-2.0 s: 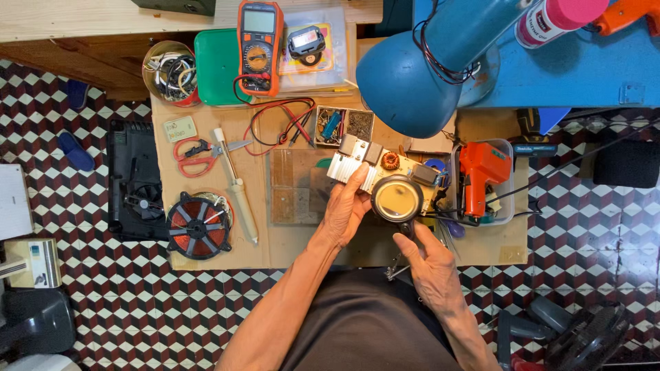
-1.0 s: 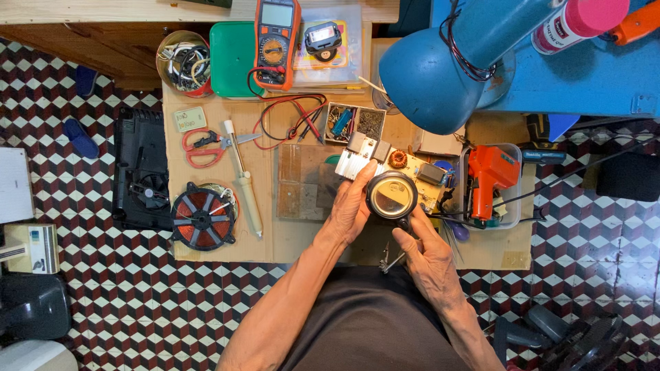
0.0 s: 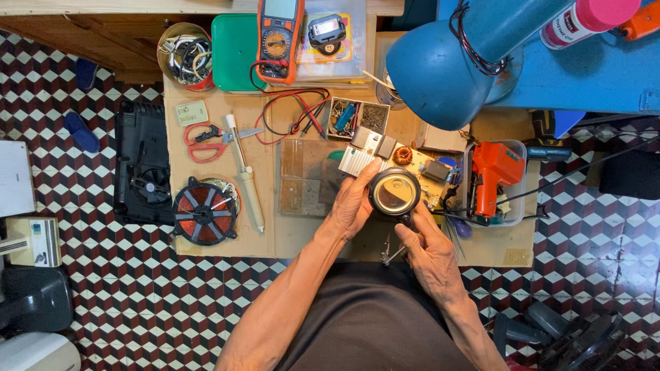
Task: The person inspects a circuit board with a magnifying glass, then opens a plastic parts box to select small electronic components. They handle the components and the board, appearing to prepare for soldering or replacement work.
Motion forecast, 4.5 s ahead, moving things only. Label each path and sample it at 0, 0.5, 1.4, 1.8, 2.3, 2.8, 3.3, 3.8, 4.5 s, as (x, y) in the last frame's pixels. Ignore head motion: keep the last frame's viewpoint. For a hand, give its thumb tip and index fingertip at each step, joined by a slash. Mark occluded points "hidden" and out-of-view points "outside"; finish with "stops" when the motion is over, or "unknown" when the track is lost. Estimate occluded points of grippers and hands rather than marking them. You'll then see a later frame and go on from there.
right hand: (400, 229)/(395, 218) (401, 228)/(397, 213) (400, 230)/(401, 205) (399, 228)/(401, 203) (399, 227)/(404, 199) (399, 226)/(403, 199) (399, 227)/(399, 206) (399, 226)/(398, 206) (398, 227)/(405, 199)

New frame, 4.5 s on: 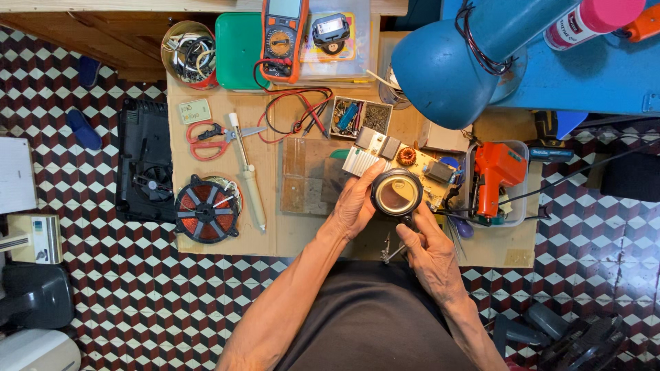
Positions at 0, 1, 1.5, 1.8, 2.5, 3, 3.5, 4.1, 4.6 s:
circuit board with heatsink: (403, 167) (406, 171) (418, 188) (388, 182) (385, 180) (385, 180) (386, 181) (394, 190) (426, 187)
magnifying glass with clip stand: (397, 194) (422, 195) (500, 199) (455, 197) (379, 207) (383, 205) (383, 204) (454, 202) (466, 201)
left hand: (377, 163)/(393, 167) (386, 170)/(400, 168) (403, 186)/(409, 182) (368, 177)/(379, 171) (365, 176)/(377, 175) (364, 175)/(374, 173) (366, 176)/(374, 173) (373, 181)/(387, 181) (417, 183)/(426, 186)
right hand: (401, 228)/(407, 200) (418, 230)/(420, 212) (483, 235)/(469, 224) (440, 232)/(424, 226) (384, 235)/(382, 226) (385, 236)/(385, 231) (385, 235)/(382, 230) (437, 233)/(429, 236) (453, 236)/(440, 246)

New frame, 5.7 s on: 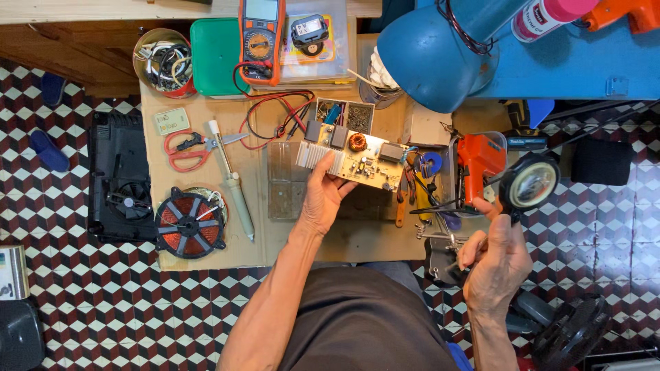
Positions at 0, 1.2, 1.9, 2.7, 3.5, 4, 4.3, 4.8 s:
circuit board with heatsink: (353, 157) (372, 160) stops
magnifying glass with clip stand: (530, 184) (375, 189) stops
left hand: (328, 157)/(340, 152) (345, 161)/(363, 158) (346, 162)/(366, 159) (347, 162)/(365, 159) (349, 161)/(365, 159) (350, 162)/(365, 163) stops
right hand: (505, 222)/(485, 206) (375, 225)/(381, 201) stops

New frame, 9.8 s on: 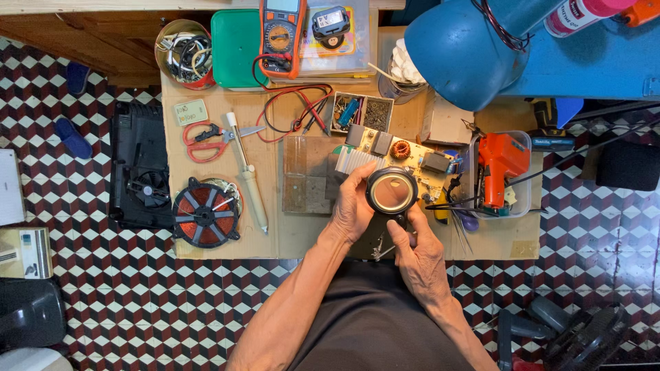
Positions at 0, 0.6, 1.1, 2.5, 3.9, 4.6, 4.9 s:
circuit board with heatsink: (396, 163) (396, 162) (395, 163) (397, 162) (404, 181) (400, 196) (394, 202)
magnifying glass with clip stand: (392, 192) (393, 190) (395, 190) (394, 186) outside outside outside
left hand: (368, 164)/(384, 164) (368, 165)/(385, 166) (369, 164)/(387, 165) (369, 168)/(385, 167) (383, 186)/(392, 179) (380, 209)/(385, 197) (370, 217)/(379, 201)
right hand: (393, 227)/(399, 199) (393, 225)/(398, 202) (394, 225)/(397, 211) (393, 222)/(396, 209) outside (540, 169)/(536, 149) (443, 208)/(442, 183)

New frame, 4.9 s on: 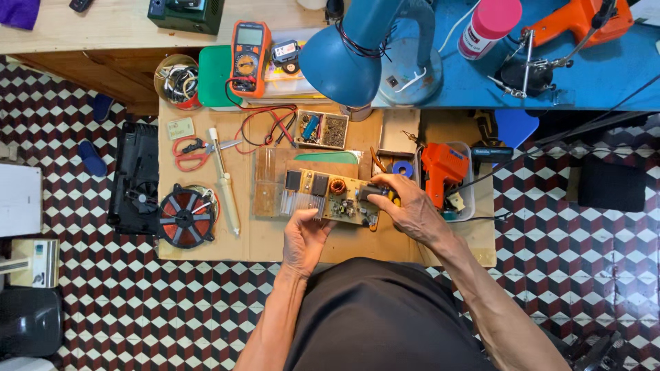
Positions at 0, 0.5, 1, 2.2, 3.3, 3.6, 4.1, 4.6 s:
circuit board with heatsink: (332, 197) (333, 197) (333, 197) (374, 190) (344, 174) (342, 188) (332, 194) (332, 194)
tiny electronic component: hidden hidden hidden hidden (326, 172) (323, 166) (342, 172) (347, 175)
left hand: (313, 210)/(323, 198) (312, 205)/(321, 193) (318, 192)/(333, 187) (314, 179)/(312, 175) (312, 178)/(317, 167) (309, 177)/(316, 167) (328, 178)/(330, 165) (338, 179)/(337, 159)
right hand: (370, 200)/(372, 180) (365, 206)/(370, 191) (346, 228)/(353, 181) (397, 190)/(378, 182) (355, 199)/(358, 183) (349, 217)/(342, 189) (351, 177)/(347, 174) (356, 177)/(352, 173)

